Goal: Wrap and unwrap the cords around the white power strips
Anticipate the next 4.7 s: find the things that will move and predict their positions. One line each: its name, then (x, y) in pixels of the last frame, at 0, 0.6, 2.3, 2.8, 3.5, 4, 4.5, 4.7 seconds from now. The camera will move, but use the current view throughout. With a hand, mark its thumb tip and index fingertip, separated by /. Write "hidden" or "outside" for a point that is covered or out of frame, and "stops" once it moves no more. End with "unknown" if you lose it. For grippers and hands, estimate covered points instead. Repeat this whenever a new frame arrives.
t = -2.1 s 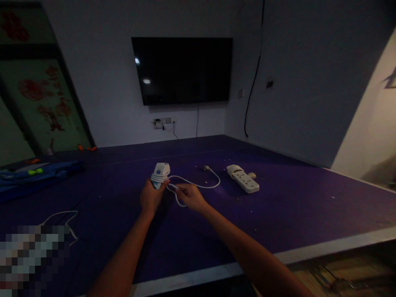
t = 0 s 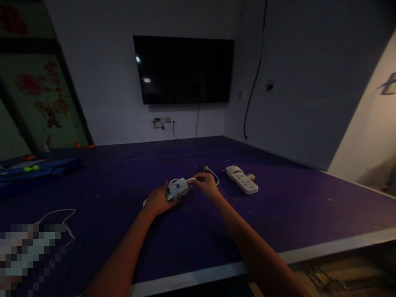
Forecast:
white and blue power strip with cord: (170, 191) (187, 212) (188, 204) (187, 199) (172, 182) (163, 182) (167, 183) (170, 183)
left hand: (178, 200)/(169, 183) (189, 228)/(186, 212) (197, 224)/(189, 182) (194, 214)/(187, 182) (181, 190)/(169, 177) (171, 181)/(165, 180) (166, 180)/(167, 179) (168, 179)/(171, 179)
right hand: (189, 180)/(190, 182) (189, 191)/(190, 189) (190, 186)/(192, 185) unknown

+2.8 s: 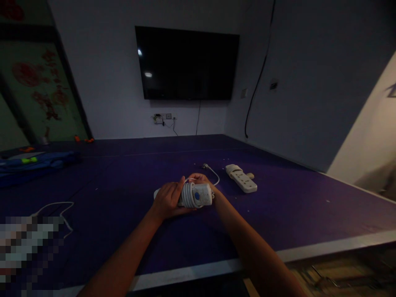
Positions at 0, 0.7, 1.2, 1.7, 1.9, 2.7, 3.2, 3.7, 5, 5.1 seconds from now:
white and blue power strip with cord: (186, 196) (171, 178) (162, 178) (166, 179) (169, 179) (173, 180) (176, 180) (176, 180) (155, 174) (157, 174)
left hand: (192, 210)/(186, 178) (179, 186)/(168, 173) (170, 177)/(164, 176) (165, 176)/(166, 175) (167, 175)/(170, 175) (176, 181)/(170, 177) (174, 179)/(174, 176) (172, 179)/(173, 180) (153, 173)/(155, 177) (155, 174)/(156, 177)

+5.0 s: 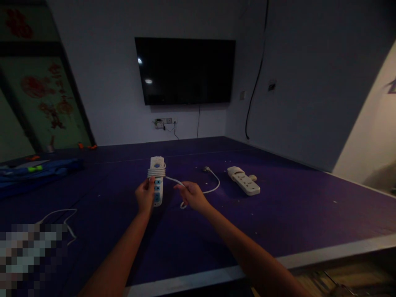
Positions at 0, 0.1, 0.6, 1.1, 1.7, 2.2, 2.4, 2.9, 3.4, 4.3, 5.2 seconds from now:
white and blue power strip with cord: (157, 179) (158, 179) (174, 190) (180, 201) (182, 202) (186, 208) (191, 215) (191, 217) (193, 210) (184, 191) (165, 182)
left hand: (155, 178)/(156, 182) (157, 179)/(158, 182) (176, 193)/(173, 186) (187, 210)/(182, 194) (188, 214)/(183, 200) (191, 221)/(184, 208) (194, 231)/(187, 216) (195, 234)/(188, 217) (196, 227)/(189, 207) (190, 202)/(179, 183) (170, 182)/(161, 184)
right hand: (178, 185)/(174, 190) (176, 188)/(174, 194) (179, 194)/(184, 192) (184, 187)/(188, 185) (187, 188)/(188, 183) (192, 182)/(190, 184) (187, 187)/(186, 186) (185, 186)/(186, 187) (190, 184)/(191, 186) (184, 190)/(185, 194) (178, 192)/(180, 193)

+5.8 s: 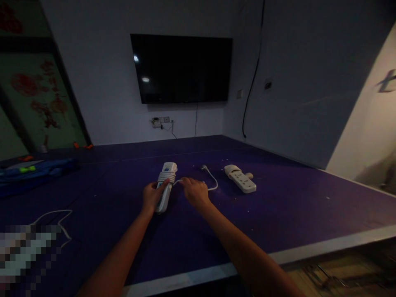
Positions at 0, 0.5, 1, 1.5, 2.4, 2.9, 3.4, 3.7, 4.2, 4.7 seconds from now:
white and blue power strip with cord: (166, 184) (167, 183) (168, 183) (169, 184) (157, 180) (178, 204) (179, 207) (183, 208) (187, 207) (189, 207)
left hand: (169, 181)/(164, 188) (170, 183)/(167, 186) (167, 183)/(164, 181) (176, 192)/(160, 176) (164, 187)/(155, 181) (183, 220)/(180, 206) (184, 221)/(182, 209) (184, 223)/(180, 210) (187, 225)/(183, 205) (191, 225)/(184, 206)
right hand: (181, 183)/(181, 183) (178, 188)/(179, 187) (179, 188)/(179, 186) (177, 192)/(177, 190) (181, 182)/(180, 183) (181, 183)/(182, 185) (177, 186)/(177, 189) (183, 183)/(182, 187) (186, 185)/(190, 191) (186, 189)/(190, 196)

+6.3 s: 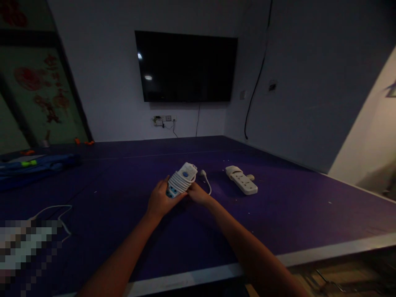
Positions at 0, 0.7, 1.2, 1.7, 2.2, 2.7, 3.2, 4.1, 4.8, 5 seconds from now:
white and blue power strip with cord: (178, 184) (160, 178) (157, 179) (167, 182) (169, 183) (172, 186) (172, 183) (187, 207) (194, 215) (193, 211)
left hand: (184, 194)/(172, 176) (166, 182)/(159, 181) (164, 181)/(158, 186) (168, 182)/(165, 189) (167, 180)/(167, 187) (181, 200)/(167, 179) (177, 192)/(169, 187) (192, 221)/(187, 209) (197, 240)/(196, 207) (197, 238)/(194, 201)

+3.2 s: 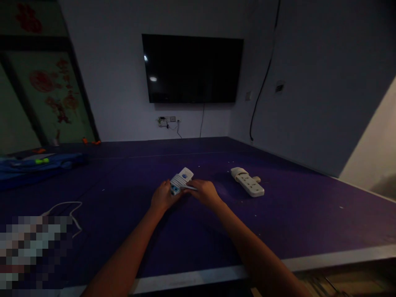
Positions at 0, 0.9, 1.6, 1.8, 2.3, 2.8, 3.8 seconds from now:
white and blue power strip with cord: (177, 184) (192, 207) (200, 216) (198, 212) (198, 213) (197, 210) (196, 207)
left hand: (183, 192)/(174, 187) (198, 222)/(192, 210) (203, 241)/(202, 208) (203, 239)/(200, 202) (203, 238)/(200, 206) (201, 218)/(196, 208) (194, 205)/(192, 203)
right hand: (185, 192)/(186, 186) (202, 176)/(203, 181) (191, 185)/(194, 192) (192, 181)/(193, 187) stops

